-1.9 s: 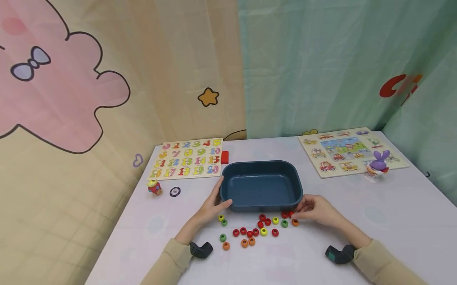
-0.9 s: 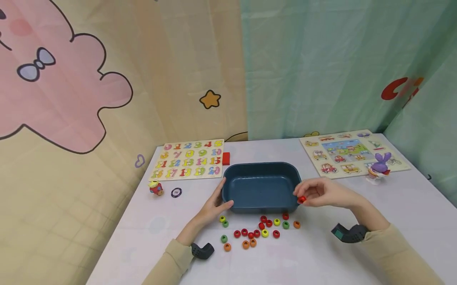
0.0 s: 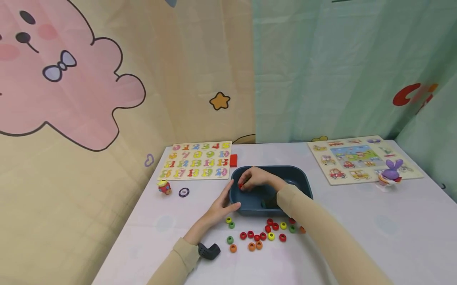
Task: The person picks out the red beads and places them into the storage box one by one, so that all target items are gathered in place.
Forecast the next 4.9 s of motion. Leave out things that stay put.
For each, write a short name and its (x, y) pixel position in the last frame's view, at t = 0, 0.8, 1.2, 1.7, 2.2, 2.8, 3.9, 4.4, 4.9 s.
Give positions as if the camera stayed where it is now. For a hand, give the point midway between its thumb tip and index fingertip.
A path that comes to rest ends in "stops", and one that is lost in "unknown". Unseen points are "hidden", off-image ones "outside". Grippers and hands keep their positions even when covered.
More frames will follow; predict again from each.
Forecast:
red bead: (292, 220) (292, 220) (292, 220) (293, 220) (293, 220) (293, 221) (249, 176) (247, 183) (246, 185)
right hand: (239, 187) (269, 179) (292, 217) (293, 225) (292, 225) (291, 225) (247, 177) (244, 184) (243, 184)

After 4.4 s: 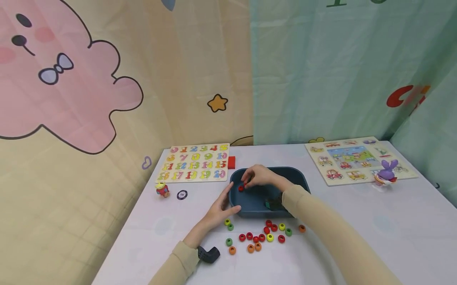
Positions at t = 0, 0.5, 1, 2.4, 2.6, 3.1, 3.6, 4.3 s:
red bead: (281, 238) (281, 238) (281, 238) (282, 236) (279, 226) (262, 182) (250, 183) (250, 187)
right hand: (242, 185) (242, 185) (261, 193) (278, 240) (277, 228) (260, 184) (248, 183) (246, 186)

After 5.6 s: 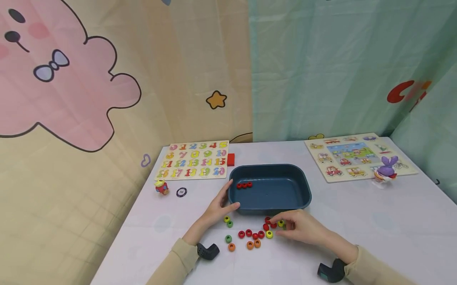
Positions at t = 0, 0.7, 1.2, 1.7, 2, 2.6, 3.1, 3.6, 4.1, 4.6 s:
red bead: (273, 225) (273, 224) (272, 226) (263, 192) (256, 172) (253, 180) (253, 183) stops
right hand: (272, 231) (272, 227) (271, 229) (263, 196) (256, 175) (251, 180) (251, 185) (258, 176) (268, 208) (265, 228)

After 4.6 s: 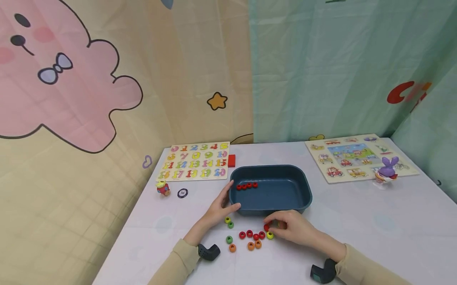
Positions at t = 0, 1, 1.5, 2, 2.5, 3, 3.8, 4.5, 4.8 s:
red bead: (269, 222) (271, 225) (261, 188) (260, 175) (258, 182) stops
right hand: (266, 229) (267, 229) (258, 191) (256, 176) (256, 182) (256, 182) (261, 216) (262, 230) (264, 229)

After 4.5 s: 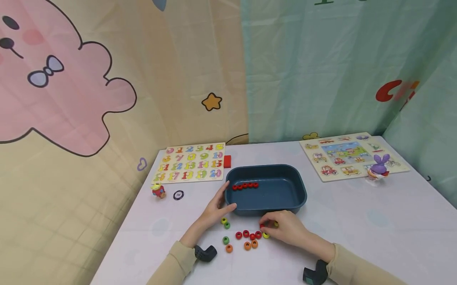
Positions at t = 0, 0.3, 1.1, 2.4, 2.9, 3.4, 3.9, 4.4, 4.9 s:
red bead: (262, 226) (264, 225) (250, 182) (235, 192) stops
red bead: (258, 234) (258, 234) (258, 234) (258, 234) (258, 234) (258, 234) (258, 235) (261, 232) (249, 189)
right hand: (259, 229) (260, 229) (247, 184) (232, 193) (233, 184) (254, 225) (253, 238) (257, 236) (245, 191)

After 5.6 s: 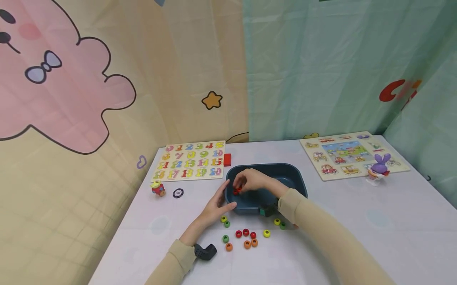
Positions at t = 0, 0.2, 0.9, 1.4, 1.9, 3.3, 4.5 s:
red bead: (253, 235) (253, 235) (253, 235) (253, 235) (254, 233) (244, 190) (246, 192)
right hand: (235, 190) (236, 192) (244, 197) (249, 237) (251, 238) (242, 191) (244, 231)

